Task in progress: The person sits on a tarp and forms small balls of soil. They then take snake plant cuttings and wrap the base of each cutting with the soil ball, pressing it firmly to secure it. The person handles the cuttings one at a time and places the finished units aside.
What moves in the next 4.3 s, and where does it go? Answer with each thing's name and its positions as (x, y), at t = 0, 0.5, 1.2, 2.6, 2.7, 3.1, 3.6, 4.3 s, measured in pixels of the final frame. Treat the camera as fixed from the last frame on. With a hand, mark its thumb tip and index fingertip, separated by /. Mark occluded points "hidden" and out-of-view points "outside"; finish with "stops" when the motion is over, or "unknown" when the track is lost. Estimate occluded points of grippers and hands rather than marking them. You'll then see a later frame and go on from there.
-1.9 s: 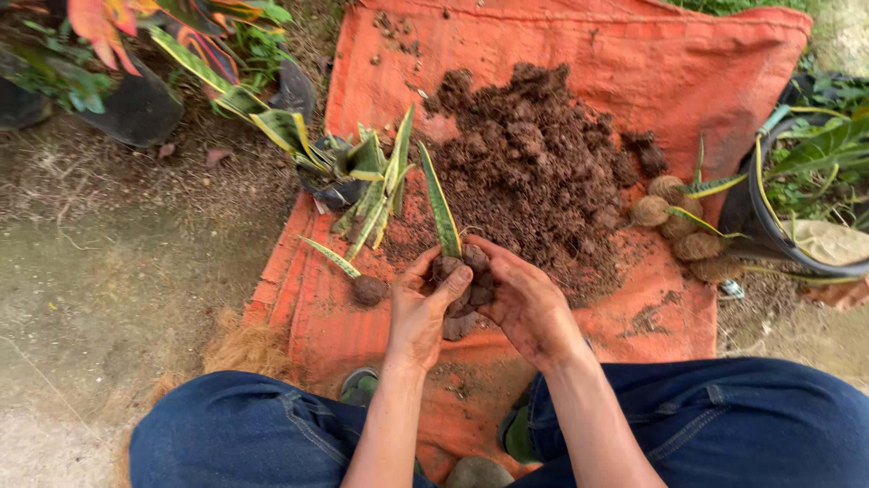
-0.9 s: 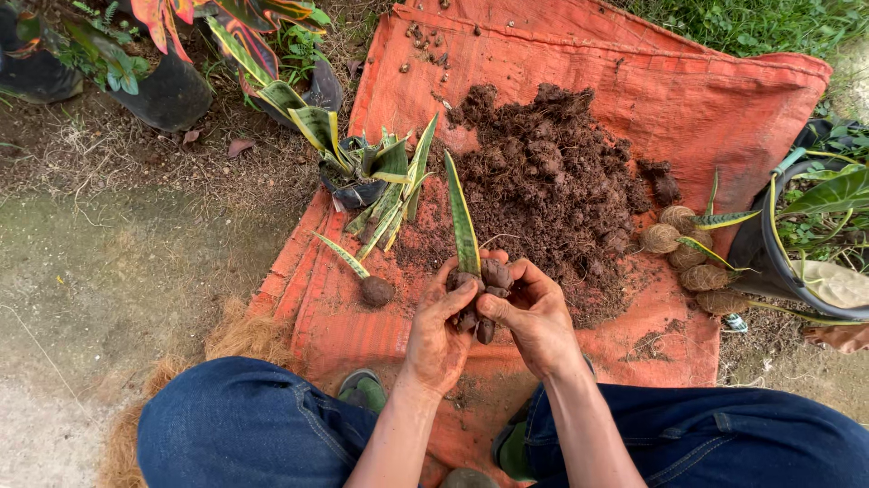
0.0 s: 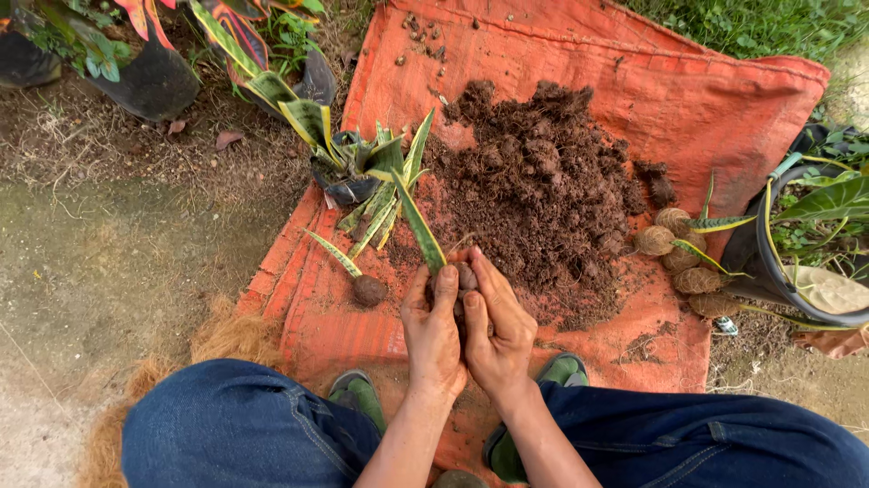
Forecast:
snake plant cutting with soil ball: (454, 285) (450, 298) (494, 296) (520, 280) (522, 276) (531, 286) (545, 299) (551, 295)
left hand: (449, 268)/(459, 254) (457, 272)/(456, 262) (499, 279)/(479, 255) (525, 314)/(529, 287) (527, 316)/(527, 290) (516, 315)/(524, 290) (528, 340)/(513, 264) (523, 312)/(509, 300)
right hand: (472, 290)/(478, 257) (492, 299)/(493, 269) (526, 293)/(496, 243) (561, 254)/(523, 258) (576, 259)/(534, 240) (554, 261)/(499, 244) (557, 260)/(547, 284) (569, 260)/(558, 281)

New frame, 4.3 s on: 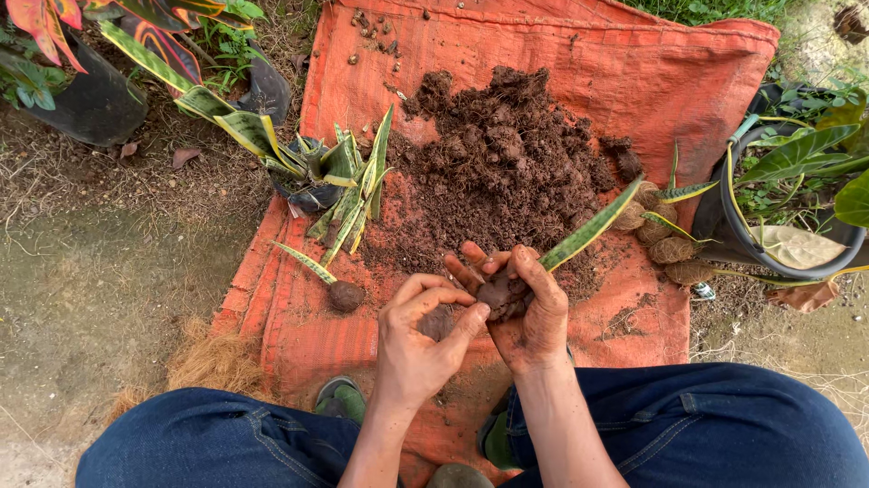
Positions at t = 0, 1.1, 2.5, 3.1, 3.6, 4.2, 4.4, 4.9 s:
snake plant cutting with soil ball: (509, 289) (522, 281) (442, 283) (438, 304) (441, 295) (450, 291) (439, 291) (432, 295)
left hand: (483, 310)/(469, 298) (401, 268)/(408, 260) (461, 286)/(439, 233) (442, 280)/(442, 279) (407, 268)/(443, 250) (413, 279)/(440, 251) (404, 275)/(446, 265) (399, 289)/(446, 276)
right hand: (524, 251)/(515, 274) (545, 238)/(534, 254) (518, 274)/(459, 227) (530, 255)/(469, 229) (505, 257)/(456, 242) (483, 267)/(441, 257) (463, 282)/(429, 257) (434, 291)/(429, 265)

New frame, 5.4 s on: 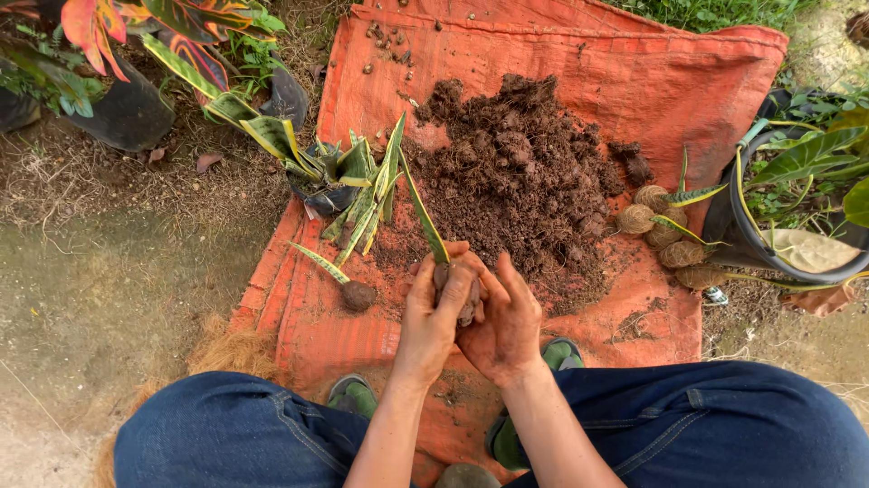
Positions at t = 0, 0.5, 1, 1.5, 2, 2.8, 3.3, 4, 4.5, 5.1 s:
snake plant cutting with soil ball: (455, 283) (460, 290) (453, 296) (464, 310) (462, 305) (445, 279) (484, 275) (528, 288) (466, 269) (500, 282)
left hand: (461, 273)/(467, 249) (450, 271)/(460, 236) (419, 273)/(439, 227) (430, 284)/(425, 220) (445, 281)/(430, 215) (425, 263)/(434, 226) (498, 305)/(467, 244) (523, 301)/(518, 278) (439, 257)/(444, 266) (480, 289)/(484, 262)
right hand: (507, 263)/(456, 255) (482, 277)/(458, 254) (480, 276)/(448, 256) (488, 282)/(454, 259) (478, 293)/(482, 279) (524, 261)/(504, 230) (521, 261)/(469, 242) (566, 252)/(516, 265) (473, 276)/(473, 226) (476, 316)/(482, 251)

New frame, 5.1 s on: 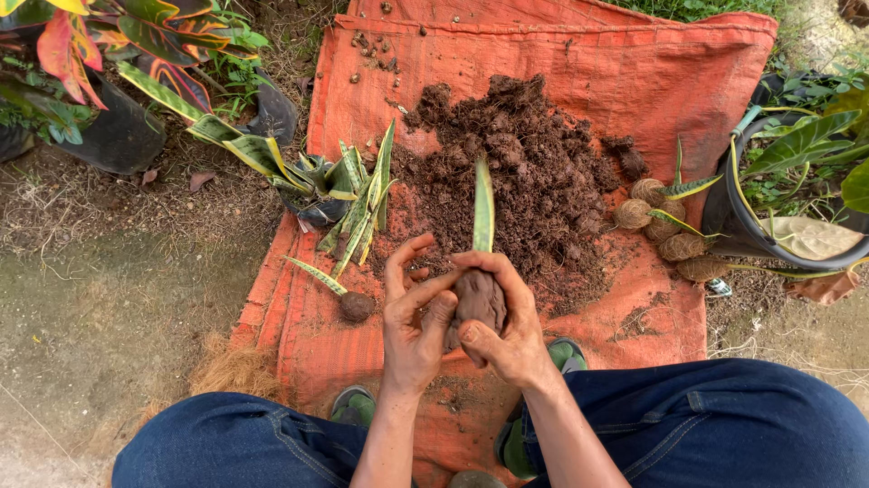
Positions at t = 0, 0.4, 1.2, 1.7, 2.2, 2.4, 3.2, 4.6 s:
snake plant cutting with soil ball: (478, 290) (454, 299) (467, 313) (486, 313) (521, 296) (521, 297) (518, 291) (428, 295)
left hand: (456, 298)/(462, 271) (401, 271)/(446, 240) (415, 300)/(391, 248) (401, 273)/(433, 240) (495, 316)/(490, 291) (495, 313)/(490, 300) (400, 308)/(423, 246) (433, 289)/(439, 280)
right hand: (456, 326)/(461, 260) (426, 342)/(446, 263) (512, 281)/(447, 289) (560, 259)/(486, 314) (601, 268)/(521, 286) (603, 271)/(524, 287) (600, 262)/(525, 278) (502, 257)/(457, 258)

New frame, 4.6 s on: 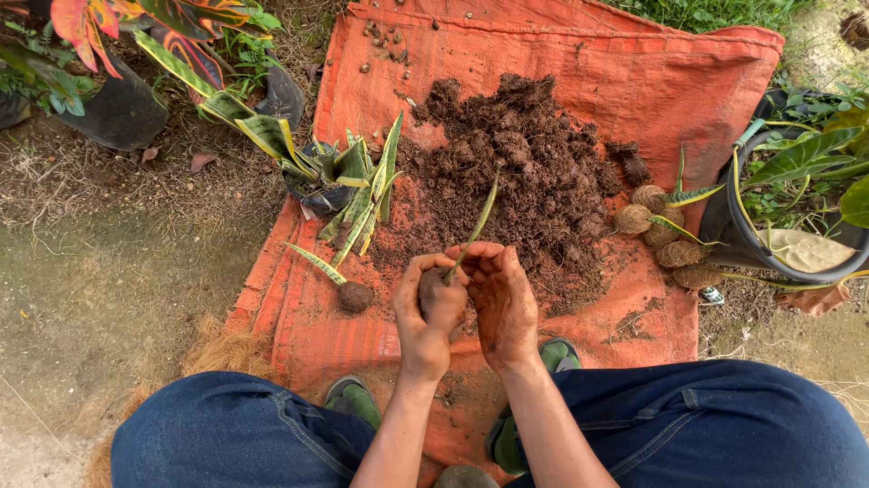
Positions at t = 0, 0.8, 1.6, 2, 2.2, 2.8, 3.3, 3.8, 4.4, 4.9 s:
snake plant cutting with soil ball: (440, 287) (436, 297) (434, 302) (440, 305) (443, 304) (449, 269) (468, 265) (485, 284) (469, 286) (472, 278)
left hand: (445, 281)/(452, 272) (402, 271)/(444, 275) (409, 271)/(444, 285) (418, 274)/(456, 284) (415, 271)/(454, 270) (411, 273)/(434, 232) (477, 290)/(379, 228) (474, 304)/(439, 222) (456, 291)/(471, 252) (449, 292)/(465, 249)
right hand: (517, 252)/(469, 252) (455, 283)/(426, 264) (448, 290)/(435, 268) (443, 299)/(440, 268) (466, 284)/(446, 260) (482, 271)/(459, 238) (506, 251)/(469, 270) (499, 270)/(467, 273) (495, 265)/(459, 271) (487, 286)/(468, 256)

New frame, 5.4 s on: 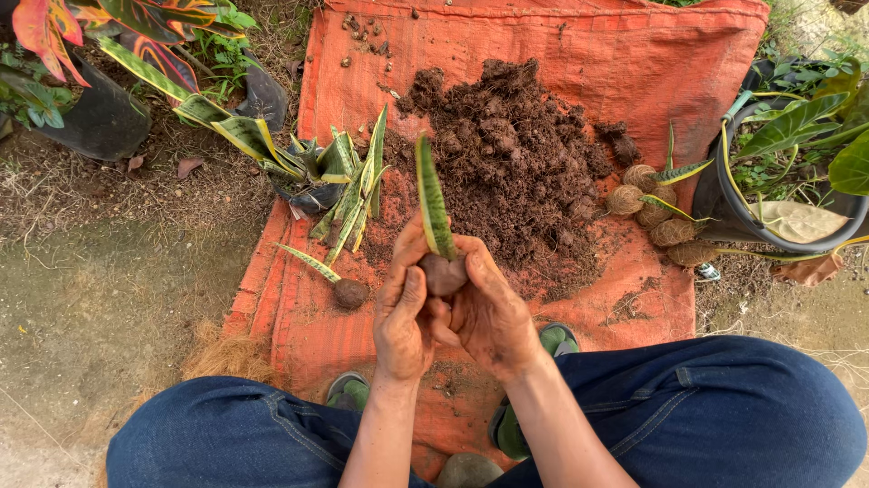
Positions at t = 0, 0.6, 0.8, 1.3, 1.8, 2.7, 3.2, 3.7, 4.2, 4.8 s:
snake plant cutting with soil ball: (443, 267) (453, 268) (458, 266) (448, 287) (449, 287) (445, 280) (442, 272) (474, 264) (443, 277) (453, 277)
left hand: (415, 270)/(437, 234) (463, 290)/(453, 234) (455, 284)/(446, 225) (432, 291)/(449, 252) (436, 282)/(453, 243) (459, 299)/(458, 247) (424, 261)/(444, 237) (471, 282)/(472, 236) (438, 282)/(450, 244) (422, 284)/(458, 251)
right hand: (479, 255)/(443, 245) (474, 270)/(449, 244) (485, 269)/(457, 239) (472, 288)/(457, 259) (474, 267)/(465, 257) (471, 275)/(456, 258) (460, 277)/(446, 249) (493, 266)/(478, 247) (474, 271)/(451, 251) (493, 261)/(460, 250)

